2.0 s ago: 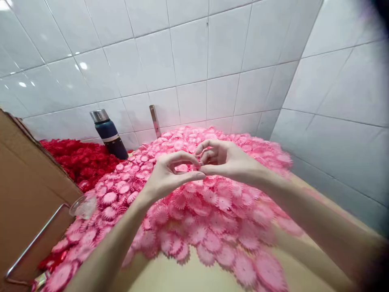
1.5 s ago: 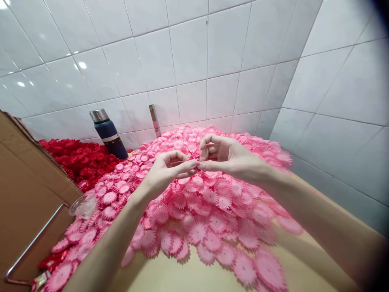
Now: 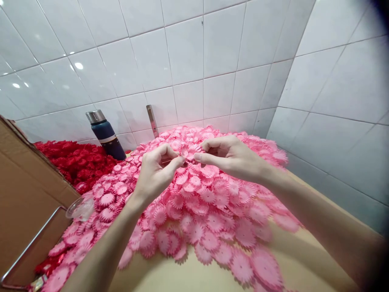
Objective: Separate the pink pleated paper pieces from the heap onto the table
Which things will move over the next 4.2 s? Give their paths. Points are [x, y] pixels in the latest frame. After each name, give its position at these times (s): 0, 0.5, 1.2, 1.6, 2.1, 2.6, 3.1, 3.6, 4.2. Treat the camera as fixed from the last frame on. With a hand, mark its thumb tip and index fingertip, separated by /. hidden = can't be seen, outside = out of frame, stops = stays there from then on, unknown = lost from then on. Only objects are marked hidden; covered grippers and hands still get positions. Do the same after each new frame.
stack of pink pleated paper pieces: [188, 158] [189, 156] [195, 160] [193, 161] [190, 165] [177, 154] [179, 165] [189, 169] [182, 171]
pink pleated paper piece with dark rim: hidden hidden hidden hidden [199, 152] [211, 154] [204, 275] stops
left hand: [185, 158]/[179, 165] [188, 162]/[182, 166] [192, 167]/[193, 175] [201, 165]/[187, 178] [193, 159]/[191, 177] [181, 154]/[181, 149] [185, 166]/[183, 167] [196, 166]/[188, 181] [192, 165]/[183, 181]
right hand: [192, 157]/[199, 165] [197, 160]/[211, 166] [199, 161]/[198, 162] [196, 166]/[193, 172] [198, 150]/[202, 152] [210, 165]/[206, 162] [210, 250]/[189, 229] [190, 173]/[192, 176] [201, 153]/[203, 141]

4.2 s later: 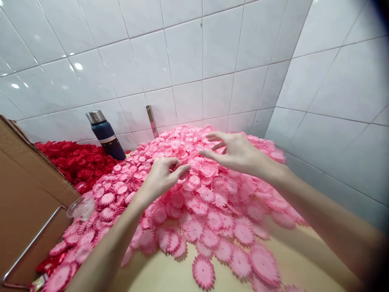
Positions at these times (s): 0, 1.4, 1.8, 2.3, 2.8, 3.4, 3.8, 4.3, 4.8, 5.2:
stack of pink pleated paper pieces: [182, 170] [192, 168] [192, 168] [189, 170] [191, 168] [183, 183] [185, 193] [183, 194] [188, 200] [185, 199]
left hand: [192, 164]/[183, 180] [198, 165]/[182, 182] [203, 171]/[187, 179] [202, 173]/[186, 183] [198, 161]/[189, 179] [194, 180]/[188, 192] [191, 190]/[179, 210] [189, 189]/[185, 205] [192, 195]/[187, 213] [195, 199]/[193, 199]
right hand: [201, 152]/[203, 140] [198, 177]/[195, 177] [198, 159]/[196, 164] [210, 136]/[215, 128] [195, 172]/[195, 169] [193, 150]/[190, 154] [193, 187]/[191, 180] [186, 168]/[189, 176] [184, 181]/[187, 187] [200, 153]/[197, 153]

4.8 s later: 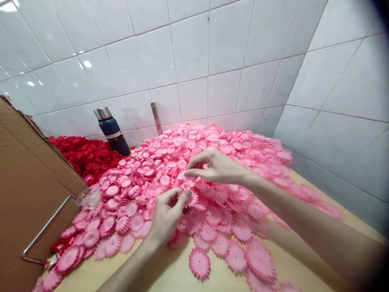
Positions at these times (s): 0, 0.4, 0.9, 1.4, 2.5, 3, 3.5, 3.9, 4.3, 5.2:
left hand: [190, 190]/[186, 207] [193, 195]/[192, 195] [189, 191]/[187, 210] [184, 185]/[180, 201] [191, 191]/[189, 209] [192, 192]/[187, 208] [192, 193]/[186, 207] [189, 189]/[187, 205] [193, 193]/[189, 202] [191, 192]/[187, 190]
right hand: [183, 177]/[186, 183] [200, 150]/[198, 150] [189, 202]/[189, 199] [183, 171]/[183, 178] [189, 192]/[190, 198] [189, 162]/[191, 171] [196, 167]/[204, 173] [189, 197]/[190, 201] [190, 177]/[194, 186] [196, 160]/[198, 166]

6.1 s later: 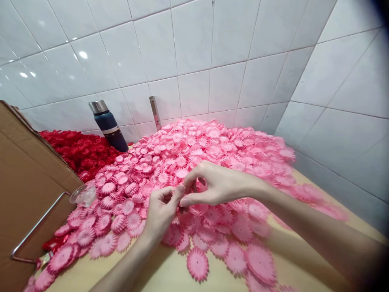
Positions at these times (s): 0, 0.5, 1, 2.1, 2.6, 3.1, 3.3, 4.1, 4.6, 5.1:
stack of pink pleated paper pieces: [182, 196] [185, 190] [183, 193] [186, 194] [182, 188] [184, 198] [187, 195] [201, 211] stops
left hand: [185, 186]/[186, 205] [187, 187]/[183, 201] [189, 190]/[190, 194] [194, 193]/[186, 205] [187, 187]/[184, 200] [186, 197]/[191, 197] [191, 197]/[190, 196] [209, 211]/[200, 230] [208, 211]/[208, 219] [209, 211]/[205, 229]
right hand: [185, 205]/[184, 204] [188, 168]/[190, 175] [207, 140]/[209, 141] [198, 186]/[200, 197] [193, 164]/[197, 173] [210, 148]/[220, 160] [201, 165]/[227, 175] [205, 220]/[201, 224] [209, 216]/[203, 213] [205, 225]/[198, 220]

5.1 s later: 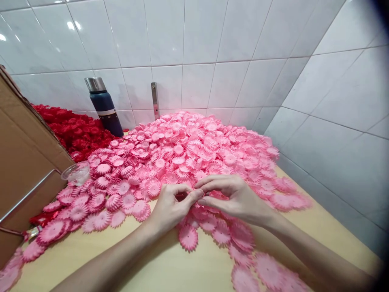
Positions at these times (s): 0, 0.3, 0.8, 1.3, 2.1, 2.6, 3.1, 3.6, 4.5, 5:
stack of pink pleated paper pieces: [196, 192] [197, 191] [199, 185] [200, 184] [199, 188] [197, 189] [199, 191] [201, 190] [176, 172] [178, 174]
pink pleated paper piece with dark rim: [188, 237] [188, 237] [188, 237] [188, 237] [188, 237] [188, 237] [188, 237] [188, 237] [188, 239] [193, 219]
left hand: [203, 191]/[197, 208] [207, 196]/[203, 199] [206, 189]/[201, 195] [205, 187]/[200, 195] [200, 191]/[203, 193] [201, 190]/[195, 203] [205, 193]/[198, 207] [203, 193]/[205, 200] [178, 173]/[181, 163] [182, 174]/[183, 169]
right hand: [199, 201]/[193, 198] [205, 193]/[198, 196] [205, 182]/[205, 189] [206, 180]/[205, 187] [207, 190]/[203, 182] [206, 192]/[205, 186] [206, 193]/[200, 192] [207, 187]/[207, 194] [198, 242]/[194, 250] [201, 221]/[197, 226]

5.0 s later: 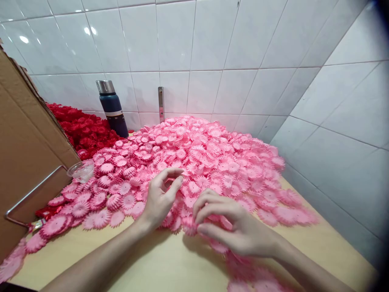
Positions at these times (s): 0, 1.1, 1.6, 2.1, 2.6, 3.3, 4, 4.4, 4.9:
stack of pink pleated paper pieces: [179, 178] [198, 190] [199, 189] [199, 190] [198, 191] [201, 191] [192, 188] [195, 188] [200, 193]
left hand: [182, 178]/[184, 174] [200, 197]/[204, 181] [197, 194]/[202, 183] [199, 198]/[198, 181] [200, 199]/[200, 185] [201, 202]/[198, 182] [195, 191]/[194, 181] [196, 192]/[195, 183] [201, 203]/[202, 188]
right hand: [199, 228]/[194, 232] [206, 195]/[202, 187] [207, 193]/[205, 187] [207, 195]/[204, 190] [207, 195]/[204, 190] [206, 195]/[204, 189] [203, 204]/[198, 194] [208, 191]/[204, 186] [207, 197]/[205, 190]

